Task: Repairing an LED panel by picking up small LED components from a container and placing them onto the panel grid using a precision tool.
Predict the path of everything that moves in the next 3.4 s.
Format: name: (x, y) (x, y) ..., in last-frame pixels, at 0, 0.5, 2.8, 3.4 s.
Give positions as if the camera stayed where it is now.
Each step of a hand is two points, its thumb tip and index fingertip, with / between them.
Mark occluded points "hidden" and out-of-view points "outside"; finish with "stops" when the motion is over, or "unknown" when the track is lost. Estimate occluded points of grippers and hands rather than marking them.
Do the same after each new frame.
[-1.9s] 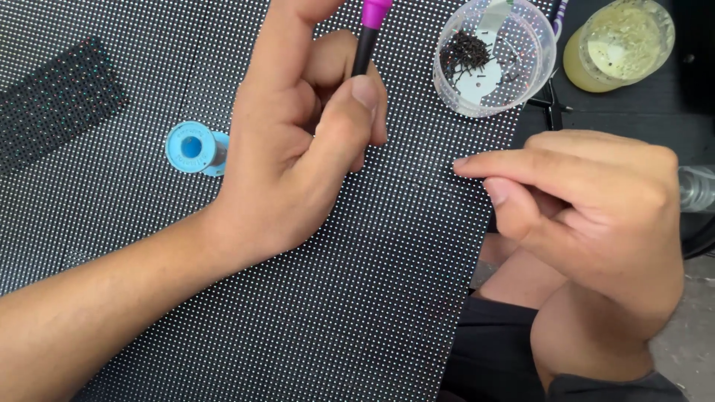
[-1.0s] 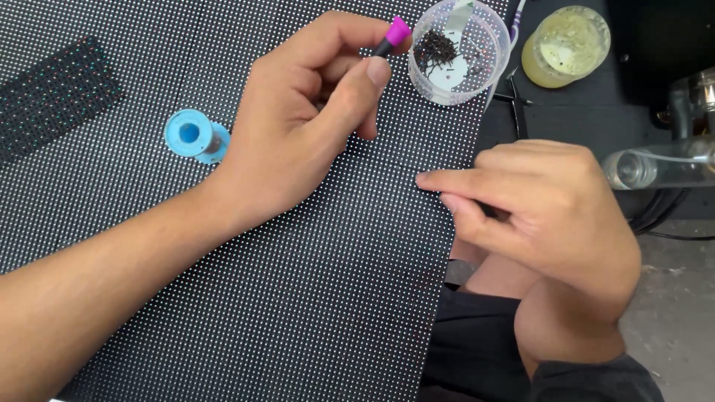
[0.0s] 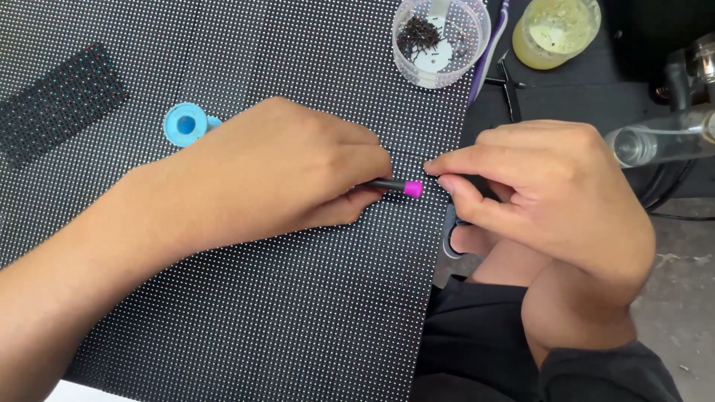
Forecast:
black precision screwdriver with magenta cap: (382, 183) (366, 163) (543, 123) (369, 116)
left hand: (375, 196)/(343, 189) (365, 180)/(363, 169) (380, 159)/(392, 129) (398, 151)/(346, 3)
right hand: (446, 167)/(432, 173) (447, 175)/(435, 174) (621, 161)/(611, 177) (562, 367)/(554, 312)

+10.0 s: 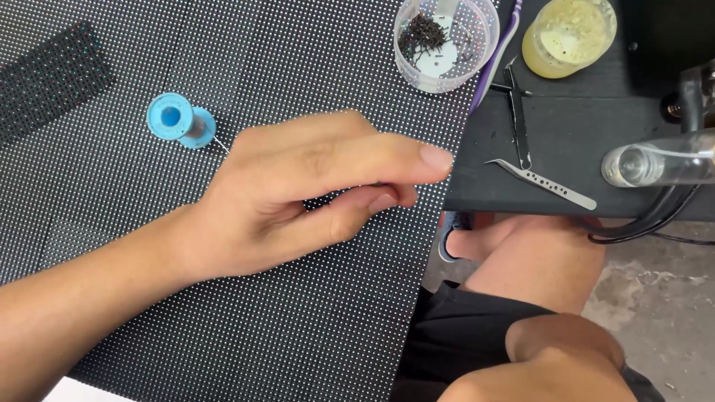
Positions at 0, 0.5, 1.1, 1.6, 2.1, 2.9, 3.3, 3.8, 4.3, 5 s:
black precision screwdriver with magenta cap: hidden (290, 49) (289, 66) (342, 141) (375, 138) (407, 182) (411, 183) hidden hidden hidden
left hand: (391, 183)/(431, 167) (262, 24)/outside (276, 39)/outside (361, 154)/(376, 80) (393, 162)/(369, 74) (411, 210)/(420, 142) (414, 209)/(427, 143) (416, 205)/(444, 181) (456, 250)/(494, 236) (465, 216)/(540, 229)

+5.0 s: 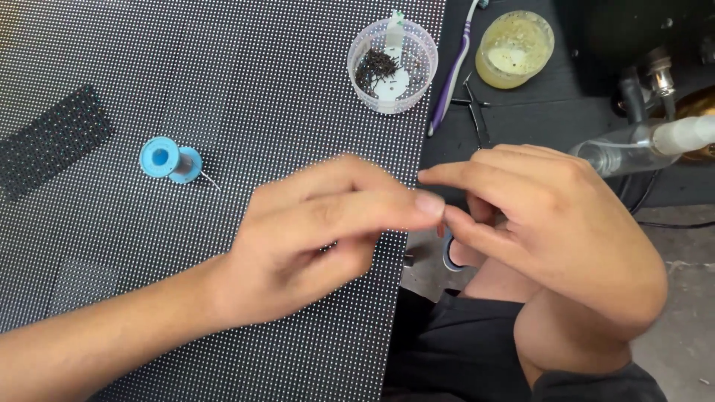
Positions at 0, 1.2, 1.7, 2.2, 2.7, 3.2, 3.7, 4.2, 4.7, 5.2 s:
black precision screwdriver with magenta cap: hidden hidden hidden hidden hidden hidden (360, 166) (271, 98) (281, 69) (304, 79)
left hand: (385, 209)/(427, 210) (393, 229)/(412, 199) (399, 234)/(412, 183) (392, 203)/(407, 179) (380, 203)/(406, 188) (375, 206)/(407, 185) (355, 173)/(366, 117) (255, 69)/(249, 14) (280, 74)/(306, 58) (306, 95)/(325, 86)
right hand: (439, 210)/(426, 188) (437, 207)/(423, 168) (436, 215)/(434, 191) (432, 221)/(462, 226) (426, 217)/(479, 230) (426, 217)/(462, 231) (416, 227)/(401, 202) (403, 280)/(372, 251) (435, 132)/(439, 104) (411, 191)/(373, 173)

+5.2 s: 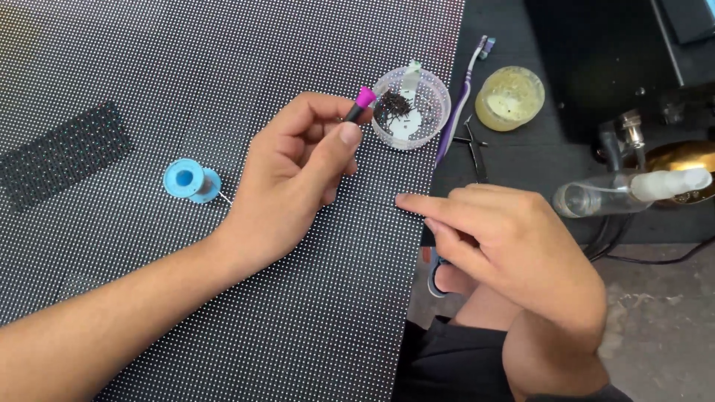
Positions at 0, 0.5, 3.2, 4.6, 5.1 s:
black precision screwdriver with magenta cap: (350, 118) (358, 122) (486, 150) (509, 139) (502, 160)
left hand: (352, 132)/(366, 125) (359, 137)/(370, 128) (393, 101)/(394, 105) (402, 110)/(423, 110) (420, 224)/(431, 231)
right hand: (432, 222)/(397, 204) (433, 233)/(385, 217) (477, 166)/(483, 143) (500, 157)/(499, 143) (495, 171)/(496, 158)

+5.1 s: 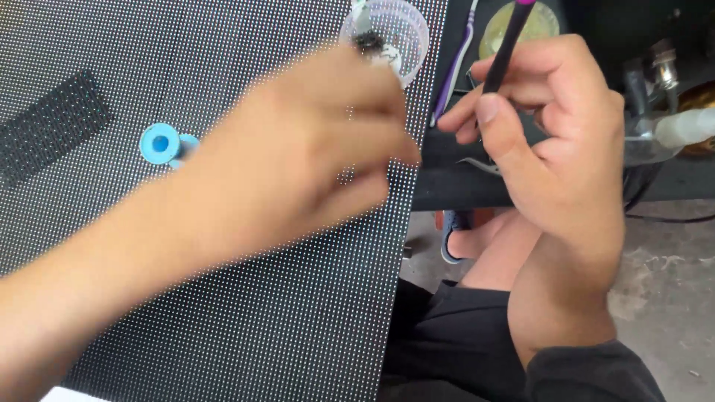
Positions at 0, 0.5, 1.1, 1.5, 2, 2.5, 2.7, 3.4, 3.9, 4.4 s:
black precision screwdriver with magenta cap: (494, 78) (445, 138) (438, 153) (439, 154) (446, 158) (393, 246) (366, 199) (381, 264) (390, 276) hidden
left hand: (395, 156)/(408, 163) (387, 263)/(402, 266) (416, 257)/(431, 267) (429, 268)/(450, 278) (417, 276)/(438, 273) (415, 275)/(421, 251) (374, 215)/(369, 172) (409, 271)/(414, 222) (411, 271)/(426, 232) (413, 276)/(440, 263)
right hand: (485, 91)/(488, 77) (441, 155)/(441, 145) (439, 167)/(435, 146) (437, 195)/(435, 171) (439, 220)/(437, 189) (426, 281)/(407, 238) (434, 261)/(447, 239) (417, 238)/(459, 245) (414, 236)/(451, 244) (413, 254)/(416, 250)

